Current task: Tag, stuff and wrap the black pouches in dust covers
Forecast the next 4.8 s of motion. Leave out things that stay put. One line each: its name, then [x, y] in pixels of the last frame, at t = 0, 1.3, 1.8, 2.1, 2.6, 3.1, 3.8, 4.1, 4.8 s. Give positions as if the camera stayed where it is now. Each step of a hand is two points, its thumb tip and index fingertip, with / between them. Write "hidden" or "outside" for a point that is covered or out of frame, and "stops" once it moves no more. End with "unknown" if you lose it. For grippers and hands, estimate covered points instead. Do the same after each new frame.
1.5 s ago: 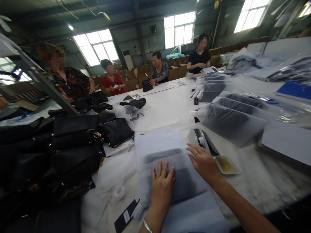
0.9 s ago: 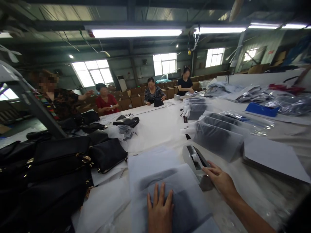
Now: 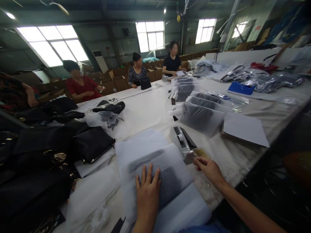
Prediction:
black pouch wrapped in white dust cover: [155, 176] [155, 178] [156, 178] [155, 176] [156, 180] [160, 182] [154, 180] [146, 167] [160, 119]
strip of clear tape: hidden hidden [190, 154] [190, 155] [176, 168] [135, 165] [141, 162] hidden hidden
left hand: [155, 179]/[159, 170] [155, 179]/[159, 170] [155, 179]/[159, 170] [155, 180]/[159, 170] [144, 177]/[145, 161] [132, 179]/[130, 162] [135, 185]/[141, 166] [120, 174]/[117, 162] [131, 133]/[126, 125]
right hand: [194, 160]/[194, 163] [186, 145]/[186, 146] [194, 158]/[191, 157] [191, 159]/[191, 161] [178, 169]/[179, 169] [139, 174]/[139, 167] [164, 200]/[149, 184] [160, 175]/[146, 161] [172, 117]/[170, 108]

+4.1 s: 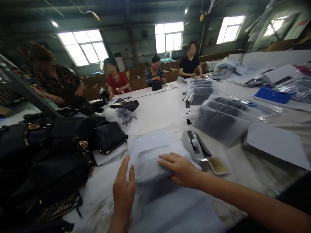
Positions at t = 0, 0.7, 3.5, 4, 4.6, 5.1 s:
black pouch wrapped in white dust cover: [156, 167] [177, 119] [200, 98] stops
black zippered pouch with gold charm: [110, 137] [110, 137] [110, 137] [110, 137] [111, 138] [117, 132]
left hand: [133, 169]/[130, 156] [147, 131]/[142, 123] unknown
right hand: [171, 177]/[158, 161] [189, 120]/[187, 111] [193, 106]/[194, 105] unknown

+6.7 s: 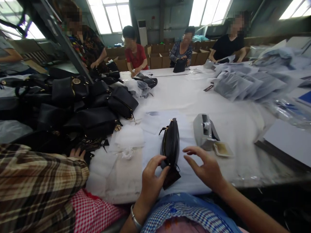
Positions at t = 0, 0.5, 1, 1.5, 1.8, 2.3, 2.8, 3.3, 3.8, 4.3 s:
black hang tag with ribbon loop: [172, 178] [175, 180] [192, 163] [197, 168] [195, 169] [186, 168] [184, 163] [200, 156] [193, 164] [198, 163]
left hand: [167, 167]/[166, 156] [170, 168]/[170, 163] [181, 165]/[176, 160] [179, 165]/[174, 158] [177, 166]/[174, 161] [175, 167]/[172, 161] [176, 169]/[174, 163] [174, 168]/[173, 162] [188, 167]/[190, 162] [188, 163]/[187, 164]
right hand: [188, 151]/[185, 144] [183, 167]/[180, 169] [186, 160]/[183, 163] [191, 165]/[187, 164] [189, 164]/[186, 163] [185, 171]/[183, 163] [184, 166]/[177, 164] [198, 158]/[195, 157] [200, 164]/[198, 164] [199, 162]/[195, 161]

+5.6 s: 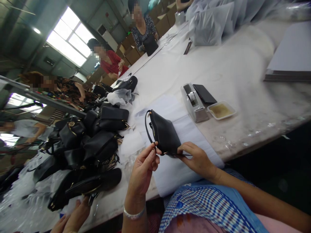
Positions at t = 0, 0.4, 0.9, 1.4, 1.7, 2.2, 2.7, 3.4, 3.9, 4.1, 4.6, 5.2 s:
black zippered pouch with gold charm: [165, 134] [166, 132] [166, 129] [163, 129] [162, 131] [161, 132] [162, 135] [161, 143] [157, 147] [156, 146] [151, 147] [147, 144]
black hang tag with ribbon loop: [182, 155] [191, 139] [193, 128] [195, 127] [192, 133] [187, 137] [182, 134] [177, 144] [163, 152] [164, 149] [156, 152] [161, 165]
left hand: [154, 152]/[156, 143] [155, 150]/[157, 143] [161, 143]/[159, 136] [156, 142]/[153, 133] [154, 146]/[151, 136] [153, 153]/[150, 142] [151, 157]/[147, 141] [159, 156]/[154, 146] [157, 161]/[153, 150] [153, 161]/[151, 149] [151, 161]/[150, 149] [154, 162]/[146, 145]
right hand: [177, 154]/[178, 154] [182, 143]/[184, 142] [185, 132]/[187, 134] [191, 131]/[190, 129] [187, 136]/[188, 134] [181, 141]/[179, 140] [182, 135]/[178, 134] [179, 138]/[174, 142] [160, 154]/[156, 141] [162, 147]/[162, 148] [155, 159]/[150, 144] [162, 165]/[144, 143]

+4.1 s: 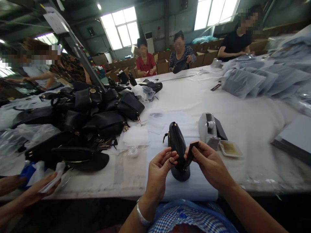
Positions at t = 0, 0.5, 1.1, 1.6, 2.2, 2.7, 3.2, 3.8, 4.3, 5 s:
black zippered pouch with gold charm: [178, 148] [174, 146] [172, 142] [174, 140] [178, 141] [181, 141] [190, 141] [181, 139] [182, 143] [179, 148]
black hang tag with ribbon loop: [192, 152] [179, 152] [181, 165] [175, 160] [176, 156] [179, 165] [195, 156] [197, 148] [233, 114] [180, 180]
left hand: [174, 157]/[170, 148] [174, 157]/[171, 147] [175, 159]/[173, 142] [168, 157]/[163, 144] [170, 162]/[170, 150] [169, 173]/[176, 171] [191, 156]/[197, 150] [182, 152]/[181, 155] [178, 160]/[180, 161] [178, 126]/[178, 116]
right hand: [192, 149]/[188, 150] [179, 156]/[174, 143] [178, 165]/[168, 139] [183, 157]/[179, 149] [182, 169]/[187, 145] [183, 162]/[179, 145] [194, 171]/[188, 152] [197, 152]/[194, 149] [232, 118]/[230, 119] [186, 179]/[182, 178]

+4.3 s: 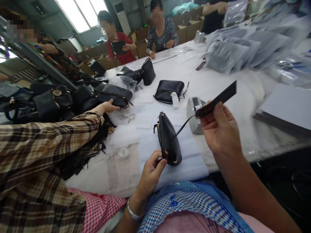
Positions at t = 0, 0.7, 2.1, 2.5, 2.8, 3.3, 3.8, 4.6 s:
black zippered pouch with gold charm: [169, 138] [168, 142] [159, 148] [159, 148] [159, 148] [159, 148] [159, 148] [155, 150]
black hang tag with ribbon loop: [218, 100] [170, 177] [178, 153] [166, 159] [186, 148] [153, 178] [149, 168] hidden
left hand: [166, 158]/[169, 157] [162, 120]/[162, 107] [173, 178]/[178, 156] [158, 166]/[169, 170] [154, 175]/[161, 174] [155, 181]/[159, 177] [147, 172]/[146, 159] [131, 150]/[132, 143]
right hand: [217, 104]/[215, 106] [177, 175]/[173, 175] unknown

